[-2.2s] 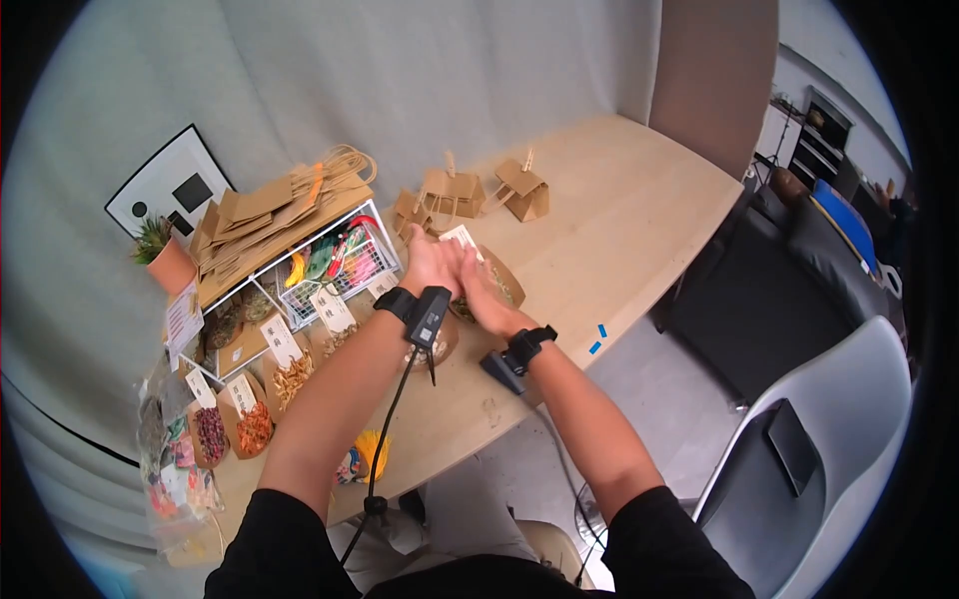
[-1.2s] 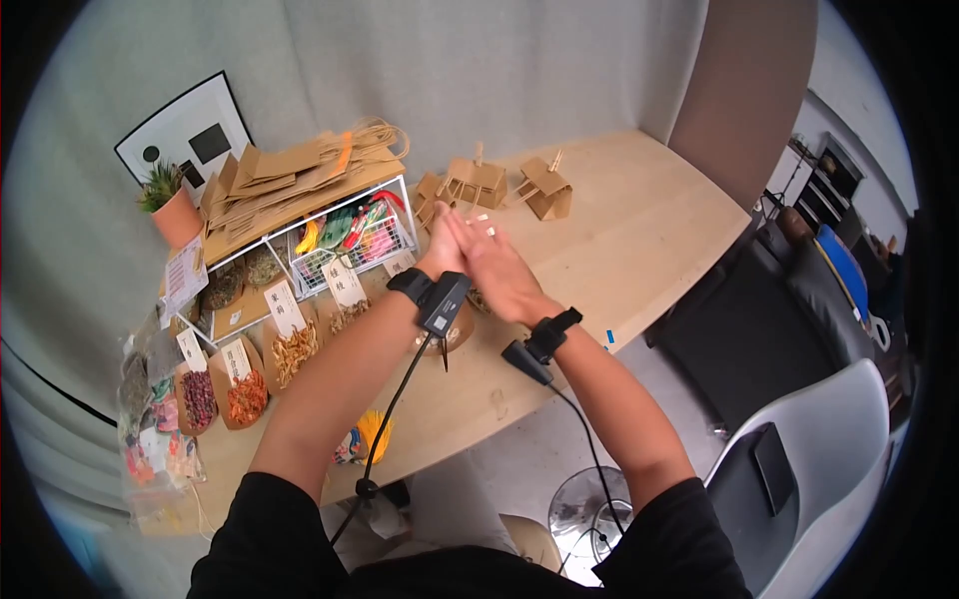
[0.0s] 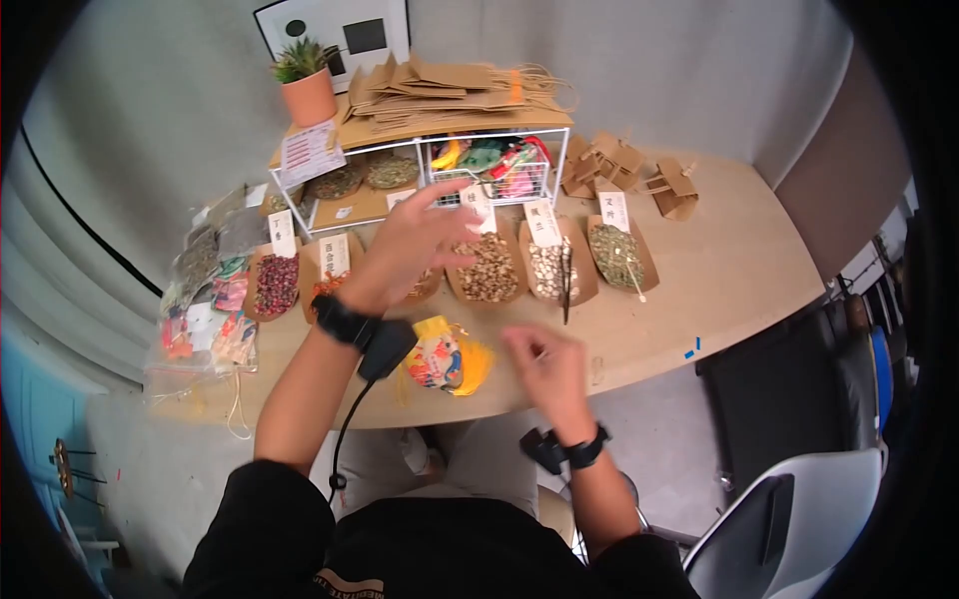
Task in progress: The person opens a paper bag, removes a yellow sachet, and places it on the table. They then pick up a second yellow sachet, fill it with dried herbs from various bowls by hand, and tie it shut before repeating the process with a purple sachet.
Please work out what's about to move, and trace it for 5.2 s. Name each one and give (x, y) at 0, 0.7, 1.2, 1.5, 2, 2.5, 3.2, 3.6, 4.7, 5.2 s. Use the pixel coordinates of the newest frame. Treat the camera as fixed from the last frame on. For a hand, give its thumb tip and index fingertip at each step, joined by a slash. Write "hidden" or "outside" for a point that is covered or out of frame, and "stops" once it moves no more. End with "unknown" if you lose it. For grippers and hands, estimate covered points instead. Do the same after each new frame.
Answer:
yellow patterned drawstring sachet: (444, 356) (458, 367) (475, 379) (480, 379) (482, 411) (502, 360) (453, 252) (460, 239) (483, 243) (486, 351)
left hand: (467, 210)/(468, 189) (414, 379)/(413, 364) (437, 382)/(440, 365) (450, 389)/(445, 366) (455, 402)/(461, 393) (432, 385)/(430, 367) (415, 233)/(437, 218) (426, 221)/(440, 208) (428, 228)/(445, 214) (376, 298)/(396, 290)
right hand: (511, 336)/(510, 333) (475, 381)/(476, 375) (497, 384)/(490, 366) (484, 395)/(486, 375) (485, 405)/(483, 384) (490, 381)/(489, 367) (422, 248)/(436, 213) (427, 216)/(444, 191) (472, 237)/(484, 195) (439, 362)/(443, 316)

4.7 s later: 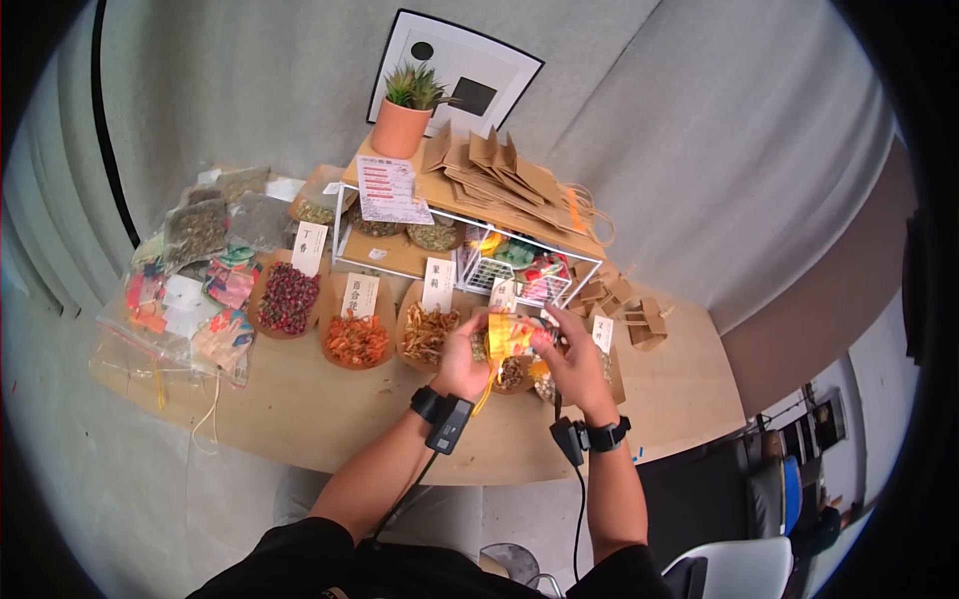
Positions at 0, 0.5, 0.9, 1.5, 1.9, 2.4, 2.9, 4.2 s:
yellow patterned drawstring sachet: (512, 337) (486, 429) (470, 436) (651, 345) (639, 351) (655, 352) (657, 346) (642, 346)
handful of dried herbs: hidden (441, 401) (409, 411) (392, 414) (393, 415) (393, 414) (393, 414) hidden
left hand: (484, 313)/(503, 306) (437, 367)/(457, 365) (400, 378)/(417, 373) (383, 385)/(391, 389) stops
right hand: (534, 340)/(550, 307) (463, 433)/(478, 395) (449, 451)/(469, 413) (669, 355)/(667, 332) (659, 347)/(649, 333) (669, 346)/(659, 334) (665, 332)/(662, 329) (650, 334)/(653, 342)

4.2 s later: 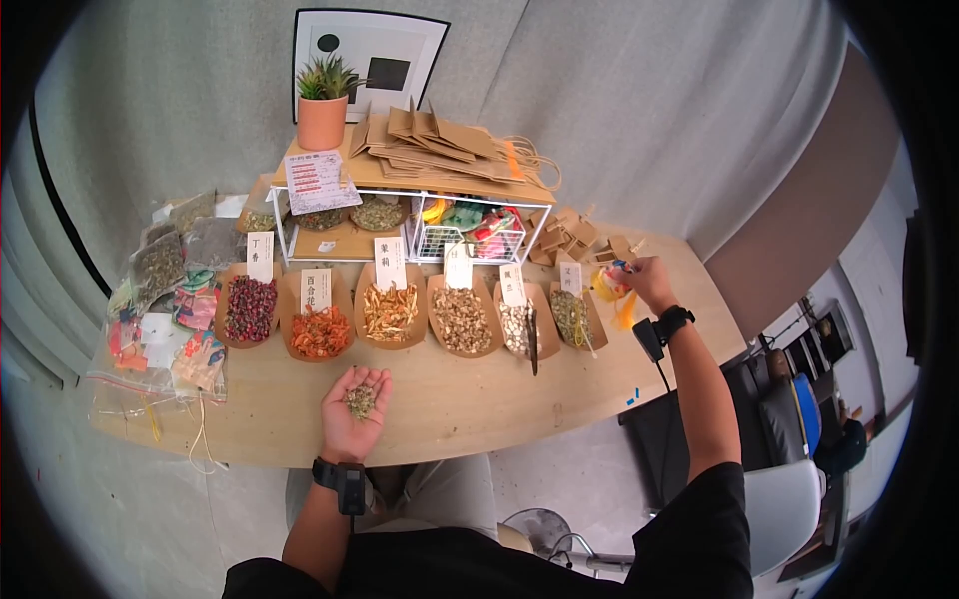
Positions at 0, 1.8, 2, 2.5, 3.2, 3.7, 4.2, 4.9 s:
yellow patterned drawstring sachet: (611, 283) (615, 286) (616, 288) (625, 281) (626, 284) (626, 244) (491, 235) (414, 212)
right hand: (617, 270)/(622, 277) (617, 271)/(621, 279) (617, 275)/(623, 284) (627, 267)/(631, 281) (631, 266)/(627, 274) (640, 245)/(634, 263) (498, 249)/(494, 252) (477, 226)/(472, 221)

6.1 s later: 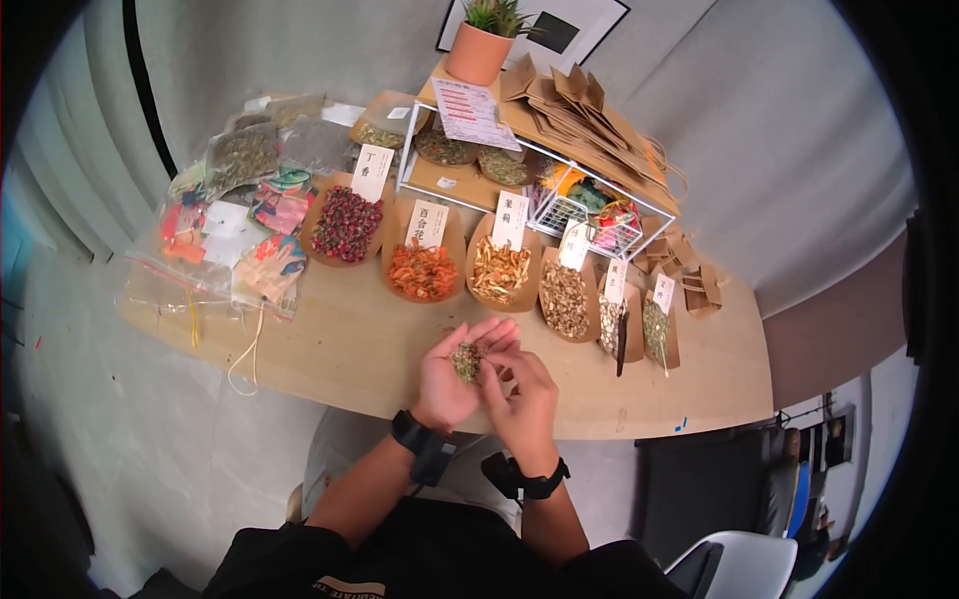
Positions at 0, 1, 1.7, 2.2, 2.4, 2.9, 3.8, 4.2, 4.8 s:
right hand: (486, 370)/(489, 360) (486, 357)/(490, 343) (483, 357)/(486, 345) (484, 356)/(490, 343) (479, 359)/(483, 348) (521, 351)/(526, 338) (486, 358)/(487, 343) (564, 337)/(565, 332) (598, 320)/(601, 311)

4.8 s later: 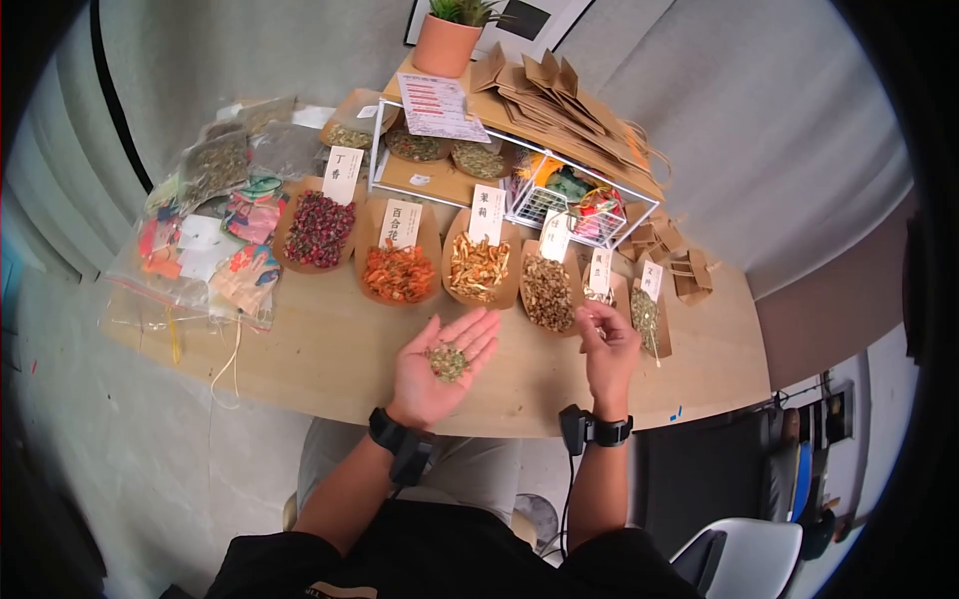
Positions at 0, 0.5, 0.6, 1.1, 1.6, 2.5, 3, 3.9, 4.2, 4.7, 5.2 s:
handful of dried herbs: (448, 361) (414, 351) (387, 346) hidden hidden (365, 361) (411, 369) (406, 367) (412, 368) (415, 369) (516, 341)
left hand: (437, 315)/(483, 310) (391, 310)/(430, 289) (361, 306)/(398, 282) unknown
right hand: (582, 314)/(584, 305) (509, 351)/(511, 343) (482, 362)/(485, 355) (416, 333)/(423, 328) (559, 305)/(562, 298) (384, 359)/(378, 347) (437, 359)/(435, 353) (415, 377)/(412, 364) (428, 364)/(430, 348) (521, 322)/(523, 311) (556, 382)/(553, 377)

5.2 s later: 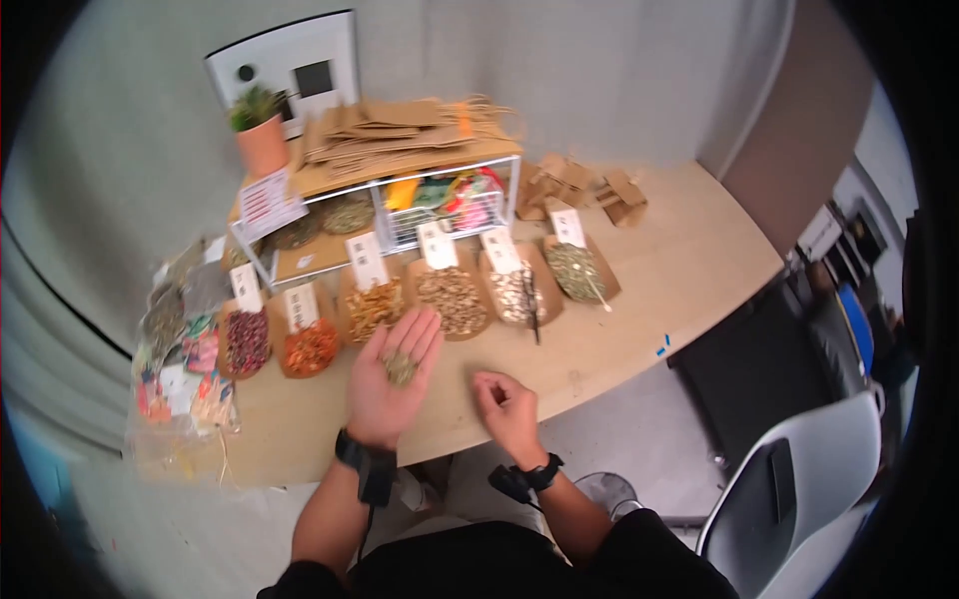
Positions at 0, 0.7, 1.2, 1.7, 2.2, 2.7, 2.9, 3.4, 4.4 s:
small brown paper bag: (565, 181) (565, 181) (565, 181) (565, 181) (565, 181) (565, 174) (562, 155) (397, 409) (282, 458)
wooden clothespin: hidden (573, 151) (573, 151) (573, 151) (573, 151) (535, 218) (515, 253) (450, 360) (333, 153)
left hand: (385, 325)/(419, 308) (566, 191)/(581, 218) (565, 177)/(586, 215) (567, 185)/(597, 216) (534, 224)/(553, 233) (315, 444)/(296, 397) (323, 467)/(319, 423) (378, 426)/(335, 380) (284, 470)/(250, 441)
right hand: (478, 383)/(477, 378) (651, 242)/(608, 222) (606, 231)/(586, 220) (610, 237)/(608, 210) (588, 220)/(595, 212) (537, 178)/(550, 181) (572, 154)/(581, 164) (450, 388)/(448, 382) (277, 182)/(283, 169)

